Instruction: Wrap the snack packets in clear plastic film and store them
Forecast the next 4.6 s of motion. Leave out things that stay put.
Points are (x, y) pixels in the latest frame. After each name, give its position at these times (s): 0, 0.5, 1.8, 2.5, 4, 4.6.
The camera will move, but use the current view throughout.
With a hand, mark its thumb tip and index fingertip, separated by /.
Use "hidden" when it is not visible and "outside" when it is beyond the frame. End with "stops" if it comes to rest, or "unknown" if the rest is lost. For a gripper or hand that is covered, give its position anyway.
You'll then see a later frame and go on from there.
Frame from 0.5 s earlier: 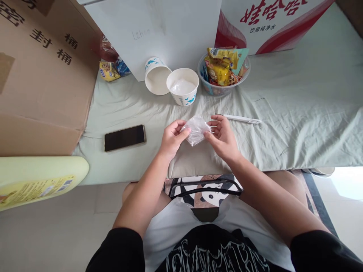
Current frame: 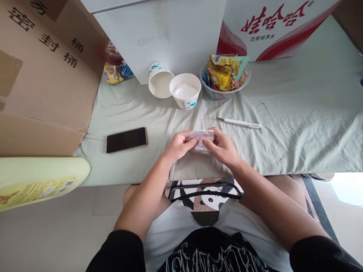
clear plastic bowl of snack packets: (225, 78) (225, 78) (225, 78) (239, 80) (352, 34) outside
left hand: (202, 140)/(197, 142) (197, 136)/(196, 138) (186, 100)/(193, 101) (229, 98)/(226, 88) (309, 68)/(307, 69) (304, 68)/(302, 70)
right hand: (201, 139)/(204, 139) (200, 138)/(203, 139) (236, 102)/(231, 91) (241, 99)/(243, 94) (340, 47)/(344, 50) (313, 54)/(312, 45)

